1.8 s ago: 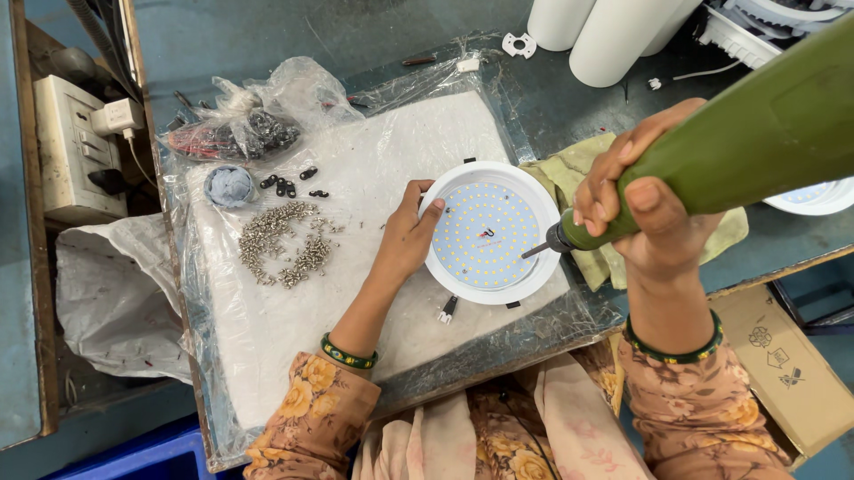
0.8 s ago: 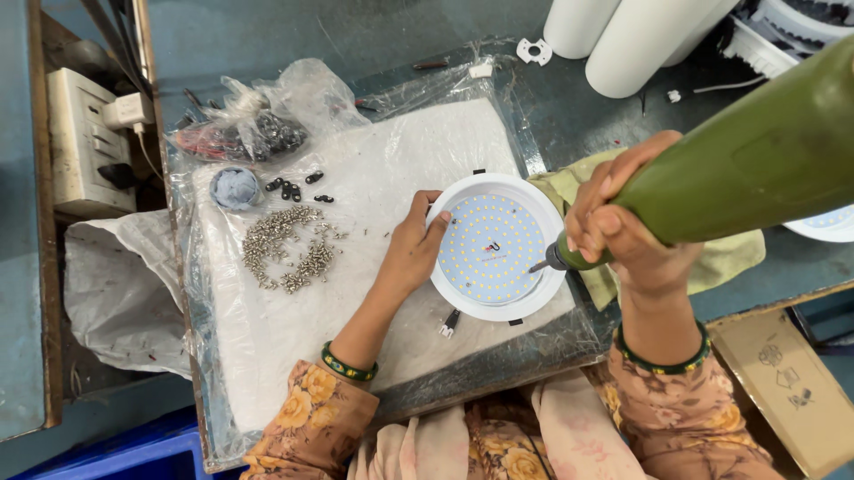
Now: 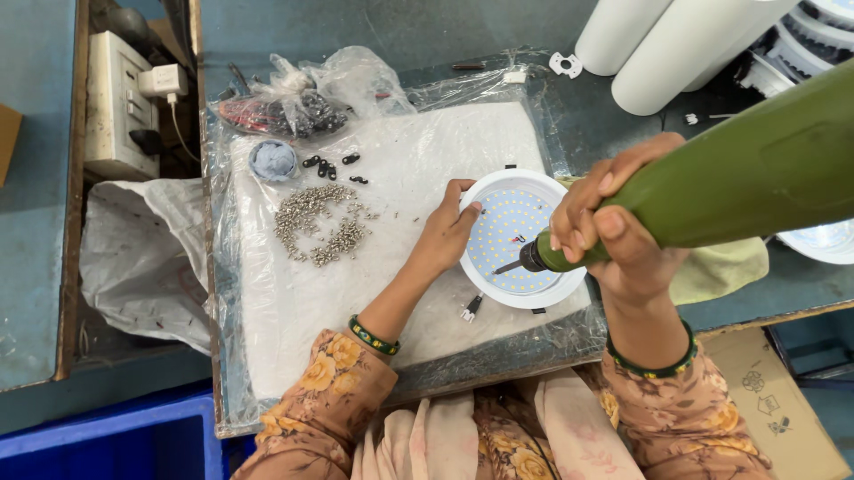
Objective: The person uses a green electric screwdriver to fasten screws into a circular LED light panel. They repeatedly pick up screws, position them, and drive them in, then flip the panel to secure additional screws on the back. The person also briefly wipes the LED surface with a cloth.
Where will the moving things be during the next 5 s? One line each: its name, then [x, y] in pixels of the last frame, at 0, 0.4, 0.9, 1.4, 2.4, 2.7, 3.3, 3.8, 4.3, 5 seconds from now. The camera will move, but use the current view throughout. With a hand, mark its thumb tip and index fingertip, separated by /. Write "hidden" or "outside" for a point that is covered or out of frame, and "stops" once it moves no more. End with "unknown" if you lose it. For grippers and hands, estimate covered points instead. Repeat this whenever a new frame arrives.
green electric screwdriver: [701, 184] [691, 181] [683, 194] [695, 42] [647, 34] [641, 36] [605, 36] [615, 45] [609, 46] [599, 39]
left hand: [476, 204]/[473, 189] [478, 203]/[475, 188] [477, 203]/[476, 188] [474, 210]/[464, 193] [479, 206]/[476, 193] [479, 207]/[473, 194] [478, 208]/[477, 197] [474, 203]/[476, 203] stops
right hand: [612, 217]/[619, 190] [605, 215]/[613, 191] [538, 223]/[564, 204] [722, 94]/[615, 62] [718, 66]/[574, 80] [713, 61]/[571, 78] [676, 55]/[540, 90] [668, 105]/[527, 116] [663, 100]/[527, 115] [654, 89]/[522, 116]

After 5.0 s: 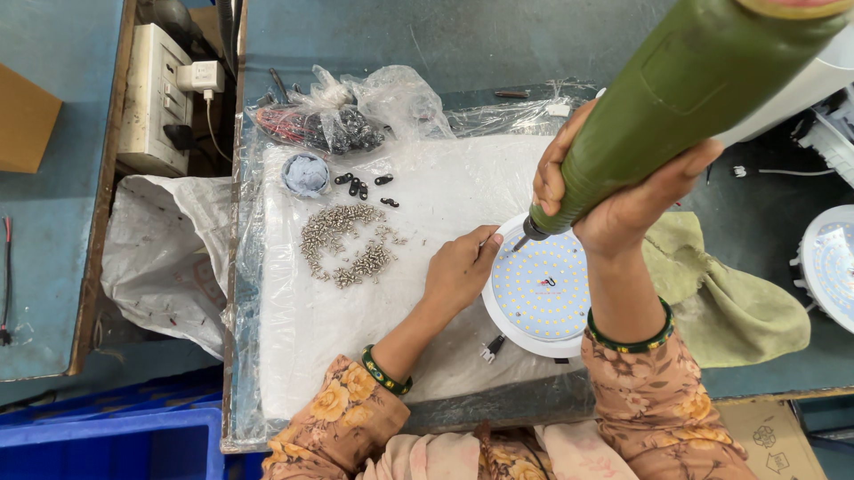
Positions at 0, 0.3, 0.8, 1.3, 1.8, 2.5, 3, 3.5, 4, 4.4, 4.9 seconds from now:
green electric screwdriver: [667, 100] [669, 101] [672, 108] [686, 113] [703, 115] [686, 109] [718, 101] [763, 37] outside outside [675, 33]
round white LED light panel: [546, 284] [546, 285] [547, 285] [548, 284] [556, 280] [551, 285] [553, 274] [555, 266] [547, 169] [507, 239] [516, 278]
left hand: [497, 236]/[502, 234] [497, 235]/[503, 233] [497, 236]/[503, 233] [497, 237]/[504, 236] [504, 240]/[507, 236] [502, 243]/[506, 240] [503, 236]/[503, 235] [506, 238]/[499, 236] [492, 156]/[488, 137] [511, 289]/[537, 291] [475, 300]/[465, 266]
right hand: [726, 165]/[569, 161] [727, 174]/[566, 161] [725, 176]/[565, 164] [741, 179]/[572, 167] [774, 186]/[595, 166] [740, 180]/[571, 174] [786, 179]/[610, 156] [697, 67]/[731, 10] [802, 78]/[826, 28] [813, 93]/[835, 36] [654, 92]/[670, 27]

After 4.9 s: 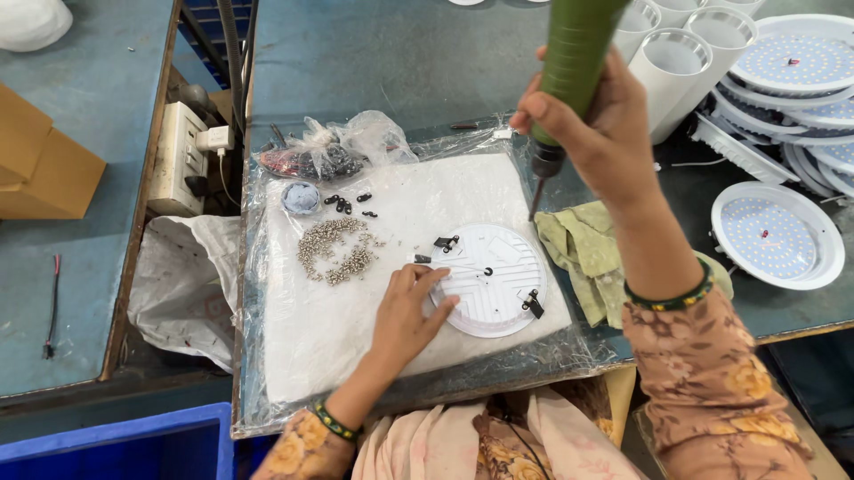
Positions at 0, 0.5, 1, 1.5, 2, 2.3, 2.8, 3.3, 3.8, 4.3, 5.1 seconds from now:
green electric screwdriver: [571, 69] [384, 97] stops
round white LED light panel: [487, 279] [489, 281] [492, 291] [486, 288] [481, 287] [477, 285] [479, 286] [493, 307] [497, 308] [499, 306] [486, 309]
left hand: [453, 302]/[443, 273] [478, 322]/[452, 279] [499, 270]/[500, 240] [485, 254]/[485, 242] [478, 254]/[479, 243] [474, 254]/[473, 241] [473, 252]/[474, 240] [501, 271]/[511, 259] [498, 266]/[496, 259] [414, 201]/[417, 194] [427, 242]/[433, 223]
right hand: [531, 101]/[540, 61] [519, 256]/[521, 237] [515, 404]/[509, 398] [524, 398]/[528, 390] [527, 418]/[531, 412] [532, 420]/[536, 416] [525, 390]/[531, 389] [498, 407]/[507, 408] [505, 335]/[514, 297] [503, 329]/[503, 293] [492, 333]/[491, 302]

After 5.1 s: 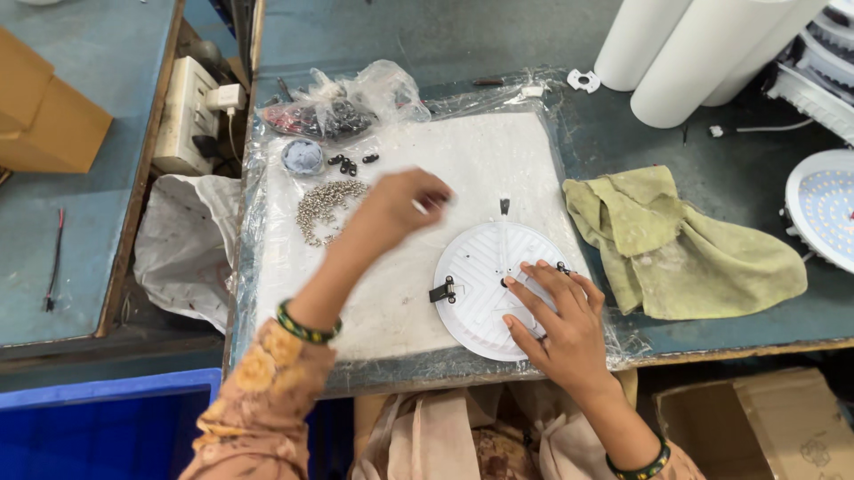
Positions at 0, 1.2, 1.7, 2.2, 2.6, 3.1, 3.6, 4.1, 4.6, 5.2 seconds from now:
green electric screwdriver: [377, 10] [377, 10] [377, 10] outside [631, 79] [615, 97] [597, 99] [655, 96] [650, 101] [635, 104]
round white LED light panel: [503, 289] [498, 297] [521, 288] [528, 292] [517, 294] [513, 294] [515, 305] [515, 292] [518, 289] [518, 305]
small black cable clamp: [435, 199] [504, 270] [510, 266] [516, 267] [510, 268] stops
left hand: [443, 213]/[450, 192] [489, 272]/[494, 272] [516, 266]/[516, 263] [524, 274]/[520, 267] [509, 283]/[507, 272] [507, 284]/[504, 273] [506, 297]/[503, 286] [513, 292]/[513, 267] [513, 292]/[512, 262] [513, 311]/[504, 261]
right hand: [509, 316]/[509, 281] [526, 289]/[525, 265] outside outside [558, 122]/[571, 128] [554, 132]/[567, 143] [506, 184]/[519, 176] [578, 142]/[583, 139] [584, 126]/[586, 145] [526, 184]/[538, 174]

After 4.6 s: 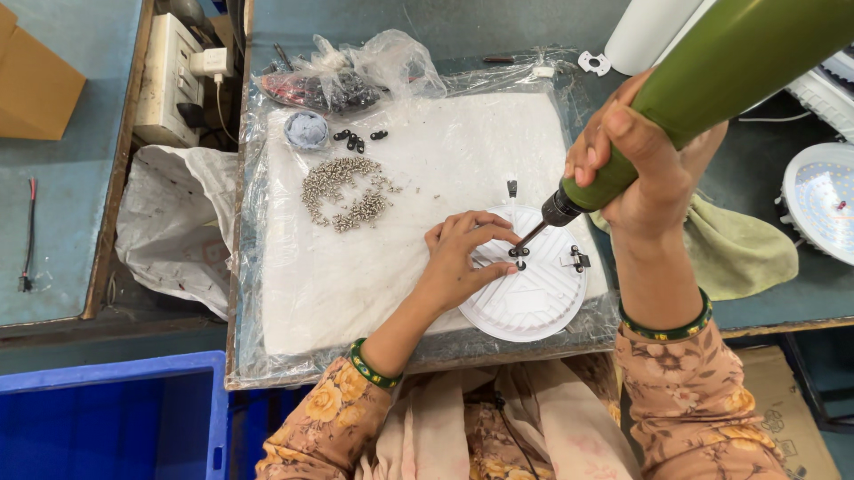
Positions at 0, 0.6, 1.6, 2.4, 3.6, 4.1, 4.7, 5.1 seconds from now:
green electric screwdriver: [694, 87] [674, 96] [661, 19] outside outside [724, 41] [696, 65] [677, 93]
round white LED light panel: [520, 272] [521, 288] [508, 271] [522, 233] [518, 272] [514, 274] [516, 276] [519, 283]
small black cable clamp: [519, 252] [518, 255] [518, 255] [521, 203] [517, 248] [517, 248] [517, 255] [520, 262]
left hand: [515, 275]/[515, 245] [515, 293]/[508, 245] [504, 361]/[513, 283] [529, 279]/[512, 226] [519, 283]/[529, 219] [518, 285]/[534, 236] [521, 275]/[520, 245] [519, 274]/[516, 261]
right hand: [618, 110]/[614, 130] [554, 167]/[565, 158] [628, 65]/[636, 21] [613, 207]/[603, 197] outside outside/[668, 43] [814, 80]/[614, 85] [810, 100]/[591, 118]

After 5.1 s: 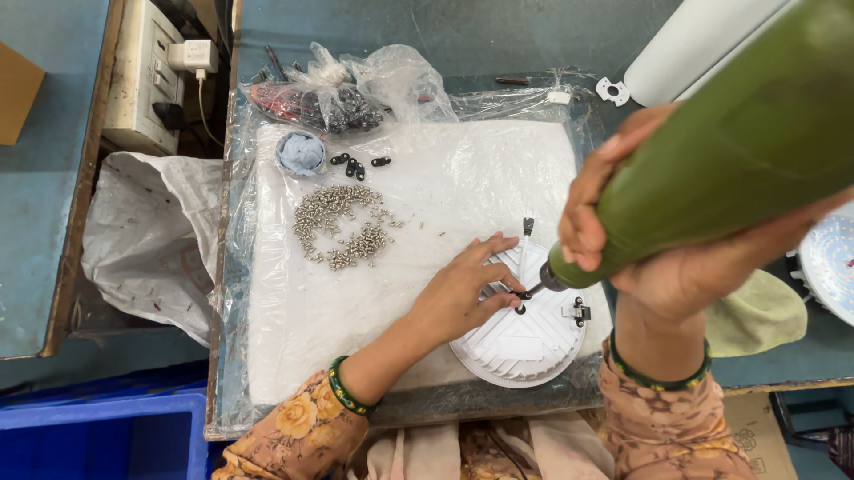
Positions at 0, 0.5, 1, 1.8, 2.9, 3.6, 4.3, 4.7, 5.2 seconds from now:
green electric screwdriver: [714, 160] [727, 179] [710, 189] [698, 22] outside stops
round white LED light panel: [518, 315] [520, 312] [521, 312] [502, 292] [528, 74] outside stops
round white LED light panel: [830, 260] [830, 260] [830, 260] [830, 260] [830, 260] [830, 260] [840, 247] outside [557, 260]
small black cable clamp: [520, 295] [524, 294] [526, 294] [502, 272] hidden hidden hidden hidden hidden
left hand: [519, 307]/[516, 293] [520, 303]/[516, 293] [522, 305]/[519, 293] [506, 385]/[530, 310] [484, 12]/[501, 19] [480, 8]/outside [402, 209]/[423, 214] [473, 316]/[480, 305] [438, 270]/[448, 257]
right hand: outside/[622, 182] outside/[666, 181] [830, 253]/[637, 207] [672, 118]/[690, 57] [598, 256]/[592, 244] [584, 264]/[579, 257] [805, 280]/[835, 277] outside [614, 290]/[622, 271]

